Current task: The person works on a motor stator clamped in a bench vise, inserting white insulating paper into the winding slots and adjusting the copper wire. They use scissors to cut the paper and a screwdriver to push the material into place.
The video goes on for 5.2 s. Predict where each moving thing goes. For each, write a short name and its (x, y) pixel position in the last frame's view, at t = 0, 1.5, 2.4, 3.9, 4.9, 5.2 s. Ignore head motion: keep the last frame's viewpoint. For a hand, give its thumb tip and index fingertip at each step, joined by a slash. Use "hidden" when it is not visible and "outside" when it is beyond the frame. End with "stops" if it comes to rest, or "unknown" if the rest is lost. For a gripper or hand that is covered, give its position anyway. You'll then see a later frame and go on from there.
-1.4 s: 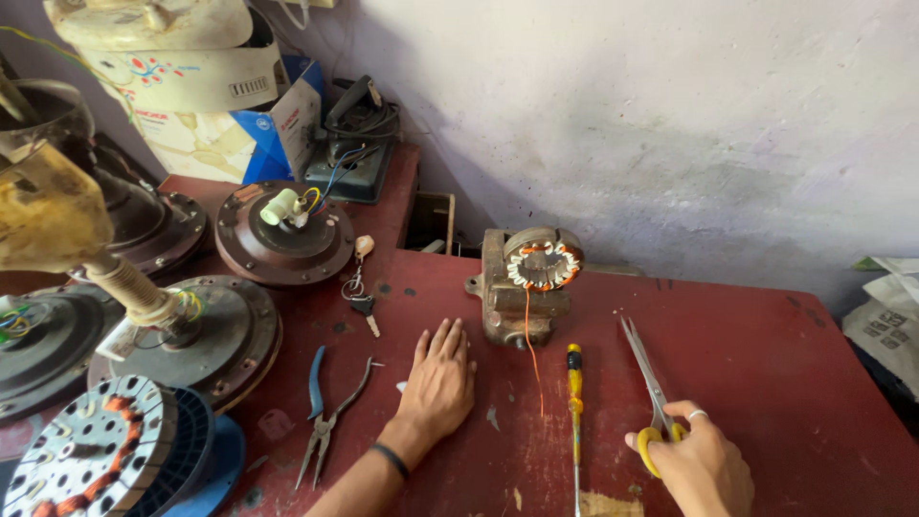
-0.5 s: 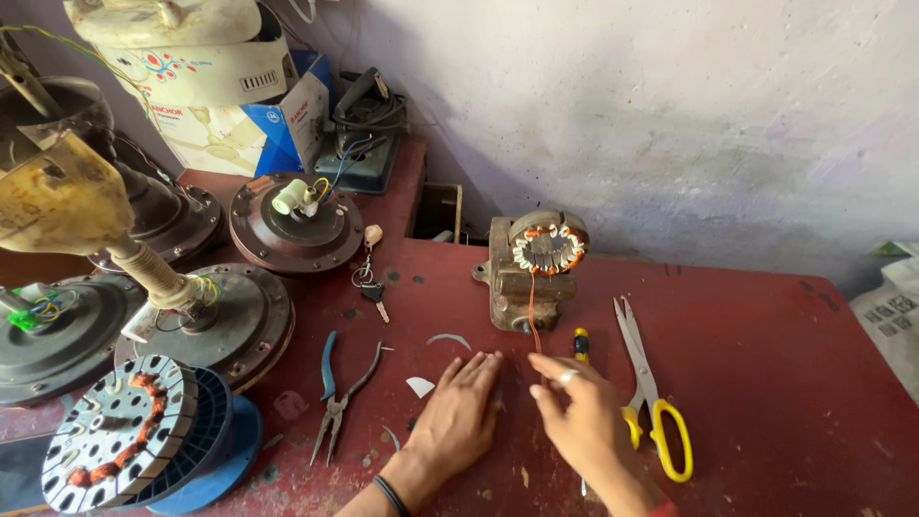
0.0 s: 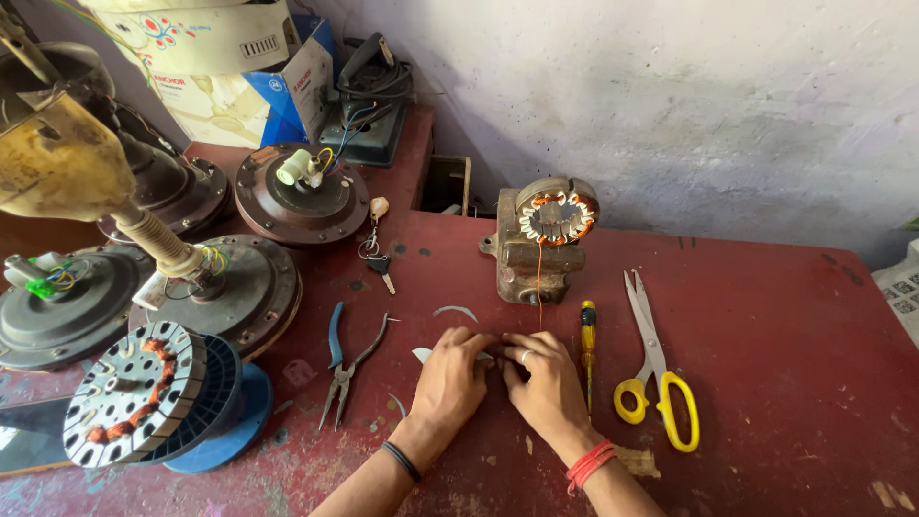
yellow-handled scissors: (655, 359) (655, 359) (655, 359) (648, 356) (643, 358) (561, 365)
small white insulating paper piece: hidden (480, 361) hidden (437, 342) (523, 281) (527, 280)
left hand: (482, 360)/(490, 337) (471, 375)/(482, 353) (478, 375)/(473, 364) (437, 345)/(439, 341) (521, 279)/(525, 277) (520, 281)/(530, 278)
right hand: (505, 362)/(502, 348) (491, 370)/(493, 357) (503, 380)/(492, 357) (647, 393)/(670, 369) (593, 423)/(615, 360) (536, 436)/(573, 357)

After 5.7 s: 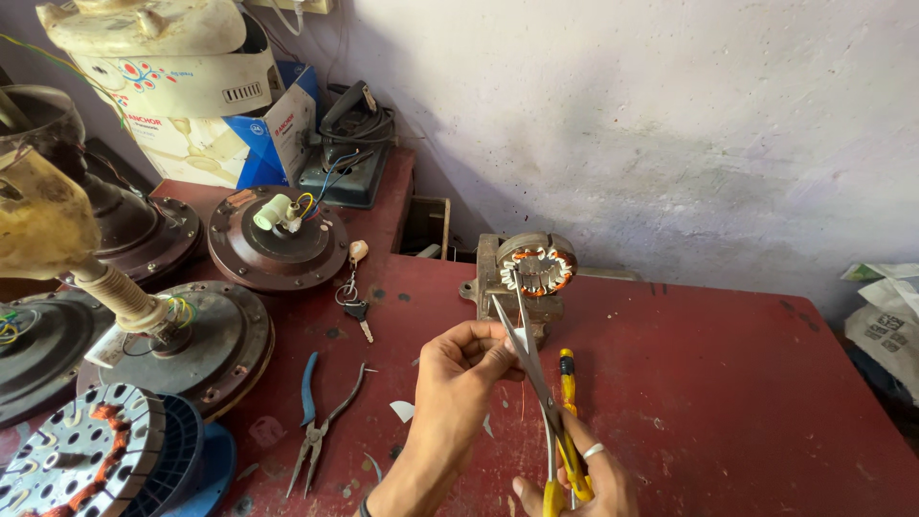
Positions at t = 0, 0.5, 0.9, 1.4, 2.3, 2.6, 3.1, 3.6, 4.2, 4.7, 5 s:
yellow-handled scissors: (549, 408) (546, 404) (606, 369) (580, 355) (559, 393) (539, 408) (536, 412) (534, 413) (536, 425) (650, 416) (645, 414)
small white insulating paper piece: (518, 340) (519, 345) (551, 389) (531, 373) (518, 343) (511, 332) (511, 334) (512, 335) (509, 342) (501, 351) (510, 361)
left hand: (512, 340)/(519, 338) (519, 346)/(522, 341) (539, 391)/(545, 380) (521, 384)/(532, 373) (513, 350)/(522, 347) (510, 338)/(518, 333) (512, 342)/(520, 340) (510, 345)/(519, 336) (508, 350)/(516, 343) (496, 354)/(498, 342) (503, 354)/(504, 352)
right hand: (521, 484)/(564, 407) (523, 486)/(562, 411) (557, 413)/(582, 369) (546, 384)/(561, 351) (524, 454)/(555, 386) (505, 479)/(535, 408) (508, 487)/(532, 415) (506, 492)/(528, 422) (509, 490)/(530, 435) (615, 444)/(667, 414) (635, 462)/(655, 418)

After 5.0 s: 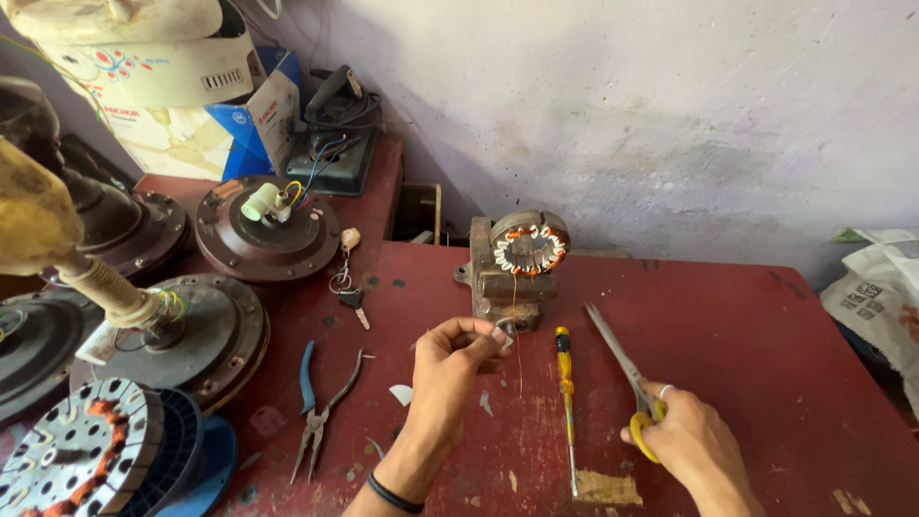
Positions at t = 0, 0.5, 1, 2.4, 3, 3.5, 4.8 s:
yellow-handled scissors: (638, 385) (619, 375) stops
small white insulating paper piece: (504, 339) (520, 341) (521, 318) (537, 269) stops
left hand: (497, 333)/(497, 331) (509, 329)/(511, 330) (520, 319)/(517, 317) (529, 271)/(517, 237) stops
right hand: (628, 431)/(647, 389) (550, 368)/(558, 331) (531, 334)/(532, 310) (543, 279)/(548, 271) (535, 273)/(544, 272) stops

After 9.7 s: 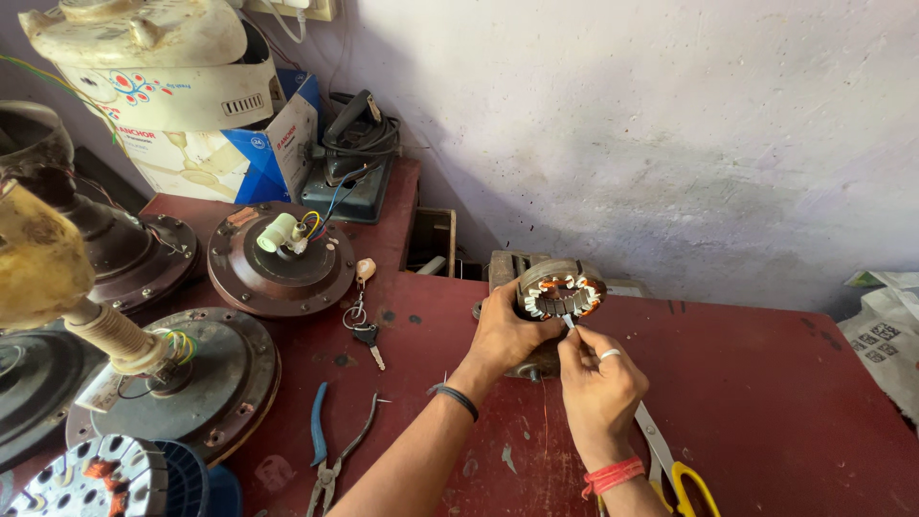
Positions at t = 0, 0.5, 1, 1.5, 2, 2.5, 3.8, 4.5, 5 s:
left hand: (560, 324)/(551, 288) (561, 323)/(551, 290) (560, 324)/(552, 291) (558, 325)/(551, 289) (557, 326)/(551, 291) (556, 327)/(546, 293) (552, 326)/(548, 304) (551, 328)/(551, 304) (538, 319)/(547, 301)
right hand: (572, 332)/(579, 326) (568, 323)/(576, 317) (565, 324)/(574, 325) (563, 325)/(571, 325) (561, 321)/(573, 325) (576, 329)/(582, 323) (559, 327)/(563, 334) (562, 326)/(556, 328) (554, 330)/(557, 338)

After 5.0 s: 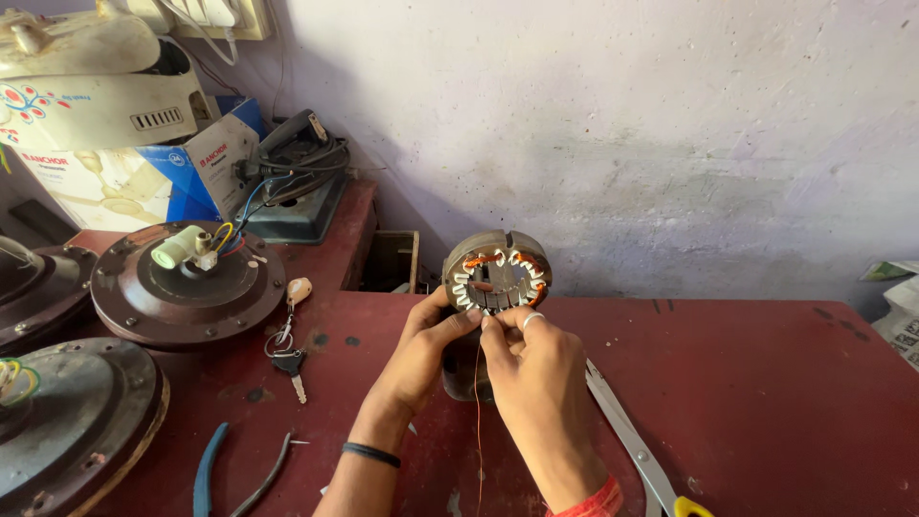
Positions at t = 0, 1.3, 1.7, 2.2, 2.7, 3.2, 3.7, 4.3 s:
right hand: (489, 320)/(495, 332) (484, 318)/(492, 324) (485, 317)/(492, 319) (483, 332)/(485, 326) (486, 333)/(492, 320) (488, 331)/(493, 312) (490, 335)/(494, 309) (486, 321)/(487, 300)

